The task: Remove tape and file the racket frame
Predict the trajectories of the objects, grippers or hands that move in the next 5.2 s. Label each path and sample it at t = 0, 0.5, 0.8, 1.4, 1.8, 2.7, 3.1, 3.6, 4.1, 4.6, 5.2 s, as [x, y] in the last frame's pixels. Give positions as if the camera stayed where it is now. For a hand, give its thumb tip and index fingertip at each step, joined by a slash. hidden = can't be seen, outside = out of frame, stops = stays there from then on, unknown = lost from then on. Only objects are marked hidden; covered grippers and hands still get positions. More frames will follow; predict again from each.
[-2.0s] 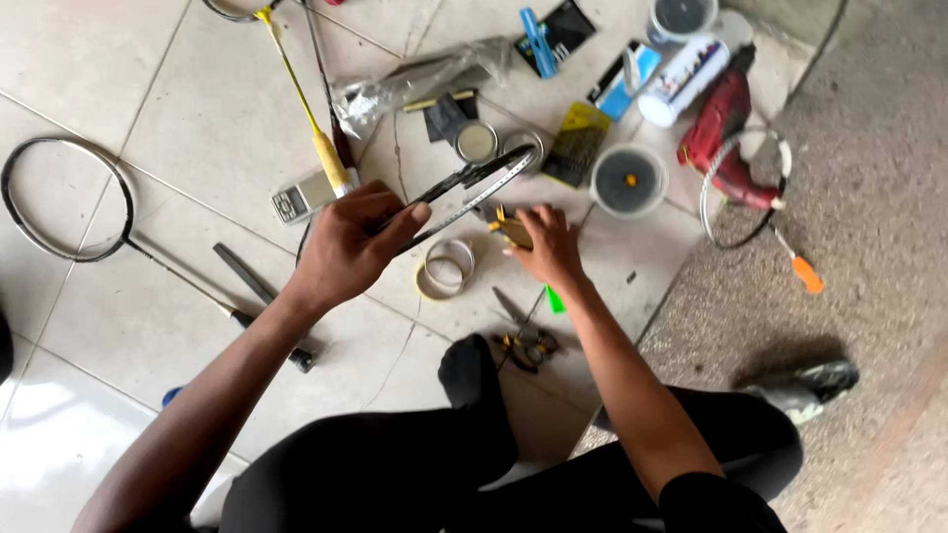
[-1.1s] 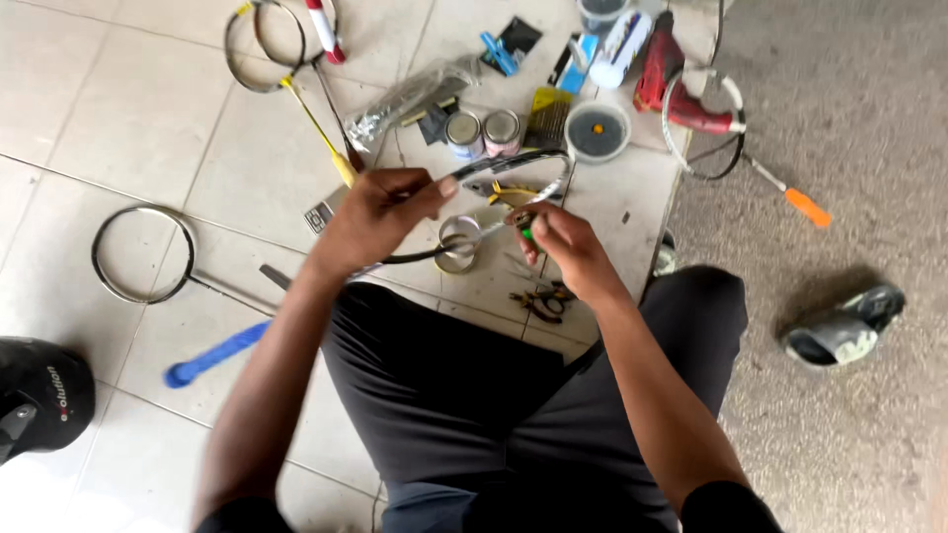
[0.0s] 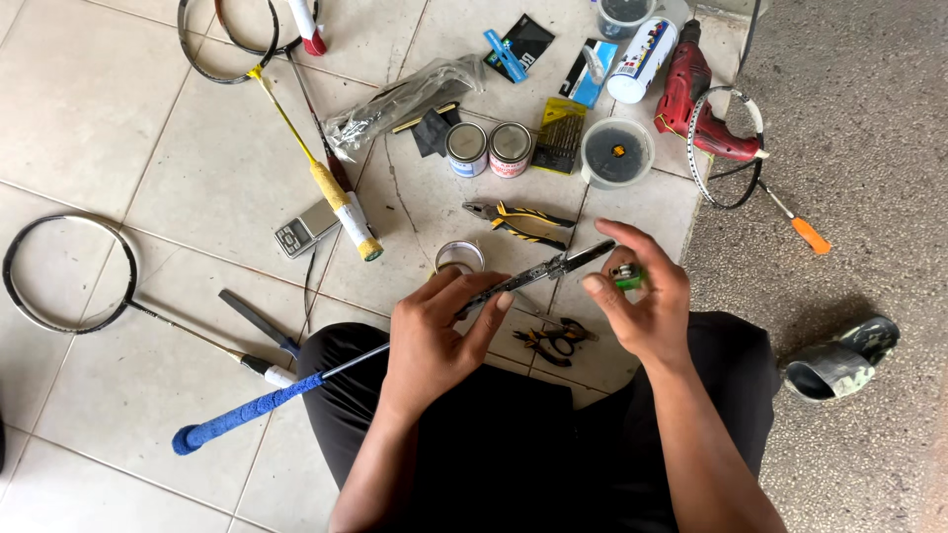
badminton racket with blue grip: [379, 349] [386, 348] [389, 346] [380, 346] [433, 330] [441, 335] stops
green lighter: [627, 277] [632, 271] [640, 257] [568, 279] [562, 278] [566, 283] stops
left hand: [511, 296]/[507, 281] [512, 305]/[510, 302] [515, 267]/[511, 267] [527, 259]/[534, 244] [519, 267]/[529, 245] [527, 259]/[535, 247] stops
right hand: [587, 268]/[601, 220] [576, 264]/[590, 247] [596, 251]/[609, 219] [571, 250]/[555, 284] [578, 256]/[549, 284] [582, 259]/[552, 286] [584, 260]/[556, 287] [593, 260]/[564, 286] [592, 260]/[563, 286] [590, 261]/[562, 287] [583, 261]/[556, 288]

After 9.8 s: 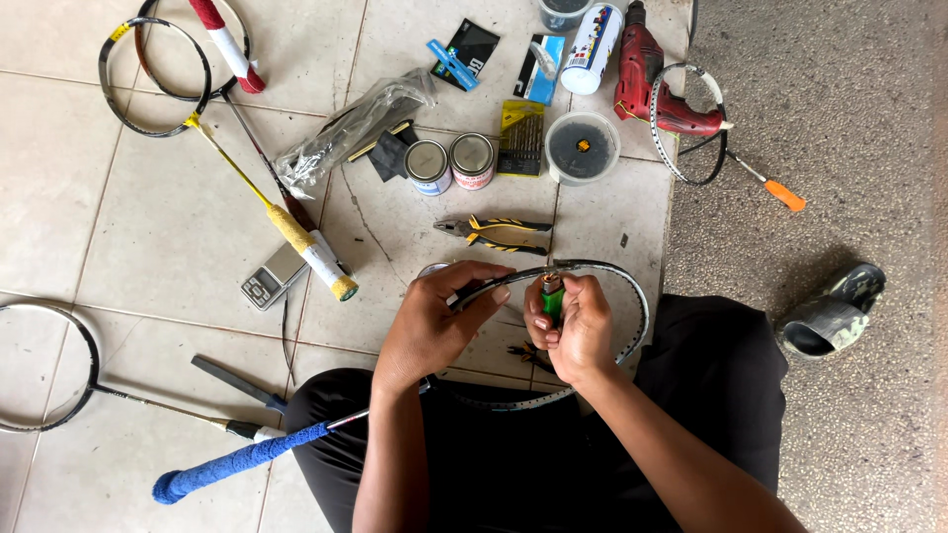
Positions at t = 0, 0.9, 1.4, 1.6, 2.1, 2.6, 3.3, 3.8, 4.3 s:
badminton racket with blue grip: [424, 386] [345, 376] [255, 397] [252, 391] [275, 360] [317, 489] outside outside outside
green lighter: [552, 299] [625, 233] [509, 305] stops
yellow and black pliers: [490, 231] [490, 231] [490, 231] [490, 231] [547, 212] [663, 485] outside outside outside
left hand: [503, 286]/[512, 268] [403, 273]/[400, 255] [380, 302]/[379, 285] [383, 313]/[389, 299] [403, 333]/[404, 336] [458, 476]/[452, 473] outside outside outside
right hand: [566, 275]/[539, 306] [628, 237]/[629, 208] [499, 288]/[506, 274] [497, 253]/[510, 208] [557, 260]/[547, 209] [718, 521]/[637, 465] outside outside outside

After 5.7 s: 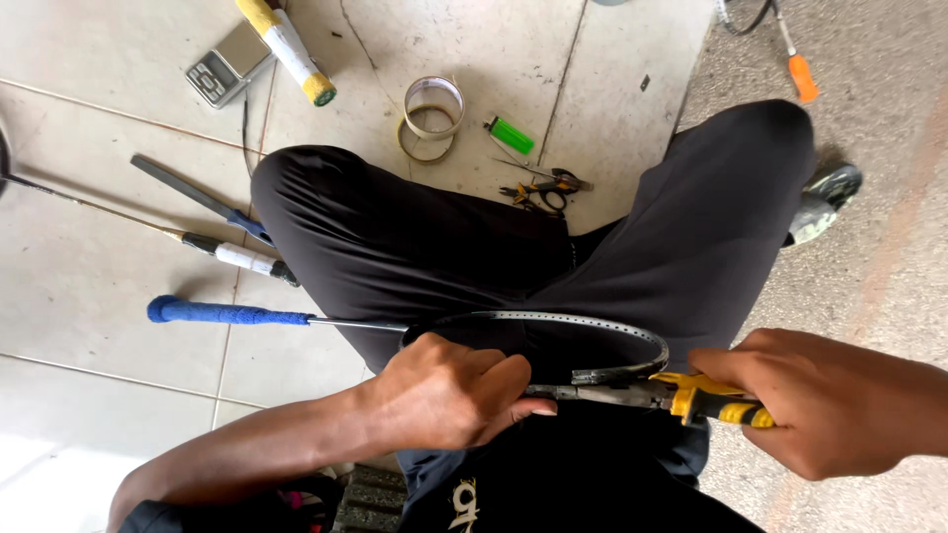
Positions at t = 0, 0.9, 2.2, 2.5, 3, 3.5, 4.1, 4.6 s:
badminton racket with blue grip: [406, 329] [404, 290] [390, 281] [391, 278] [390, 271] [396, 264] [395, 264] [373, 266]
yellow and black pliers: [678, 397] [664, 369] [645, 367] [645, 357] [639, 361] [638, 379] [635, 381] [670, 366]
left hand: [550, 412]/[490, 392] [540, 368]/[482, 350] [524, 361]/[468, 343] [516, 356]/[459, 341] [513, 346]/[457, 333] [511, 347]/[453, 330] [507, 347]/[449, 330] [479, 312]/[451, 264]
right hand: [760, 421]/[749, 421] [745, 379]/[705, 367] [715, 397]/[667, 377] [715, 364]/[670, 337] [720, 370]/[687, 346] [708, 412]/[674, 390] [712, 405]/[646, 363] [725, 429]/[690, 412]

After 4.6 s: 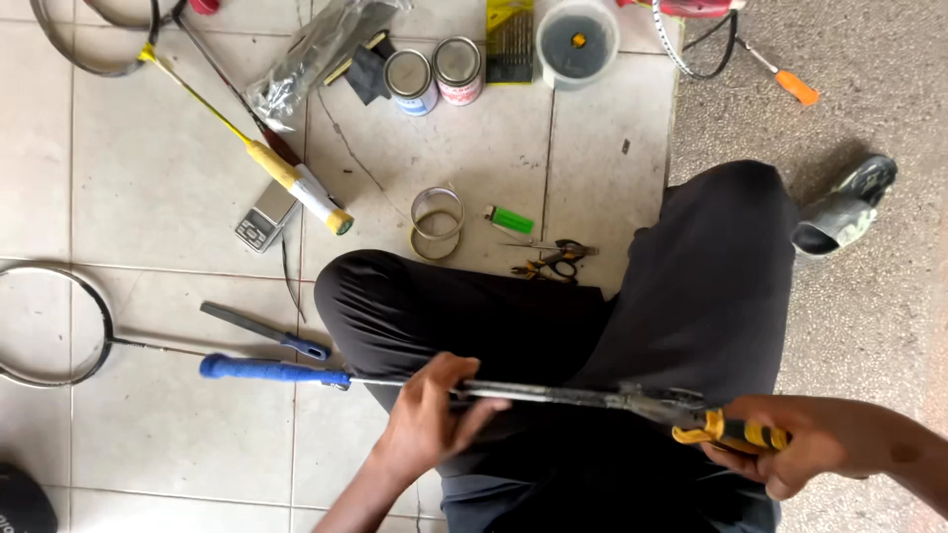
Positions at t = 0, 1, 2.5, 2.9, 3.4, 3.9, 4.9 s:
badminton racket with blue grip: [400, 383] [524, 265] [570, 282] [566, 280] [572, 282] [569, 282] [569, 274]
yellow and black pliers: [705, 425] [768, 451] [756, 505] [753, 508] [750, 522] [737, 515] [749, 504]
left hand: [502, 407]/[467, 368] [610, 279]/[582, 257] [645, 307]/[601, 280] [640, 309]/[596, 277] [642, 320]/[597, 287] [642, 318]/[597, 289] [643, 305]/[598, 280]
right hand: [774, 490]/[737, 471] outside/[761, 517] outside outside outside outside outside/[762, 528]

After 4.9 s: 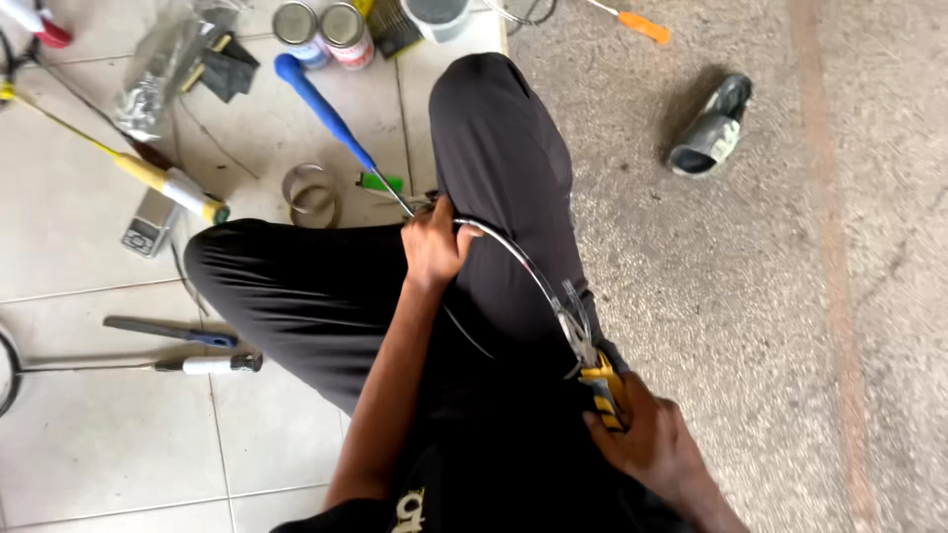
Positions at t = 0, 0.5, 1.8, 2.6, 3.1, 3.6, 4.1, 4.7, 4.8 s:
badminton racket with blue grip: [412, 213] [415, 207] [424, 210] [430, 200] [431, 206] [415, 208] [382, 180] [190, 190] [185, 181]
yellow and black pliers: [600, 381] [607, 387] [604, 380] [600, 391] [617, 379] [692, 429] [651, 351] [557, 230] [536, 197]
left hand: [478, 226]/[448, 217] [486, 226]/[452, 221] [496, 229]/[460, 220] [493, 225]/[461, 218] [501, 224]/[466, 216] [484, 212]/[454, 196] [454, 187]/[432, 181] [258, 150]/[252, 168] [251, 132]/[248, 159]
right hand: [590, 418]/[613, 399] [625, 459]/[595, 417] [591, 417]/[614, 433] [660, 431]/[576, 384] [649, 461]/[628, 437] [699, 490]/[704, 490] [652, 393]/[657, 384] [574, 270]/[579, 237] [557, 233]/[561, 203]

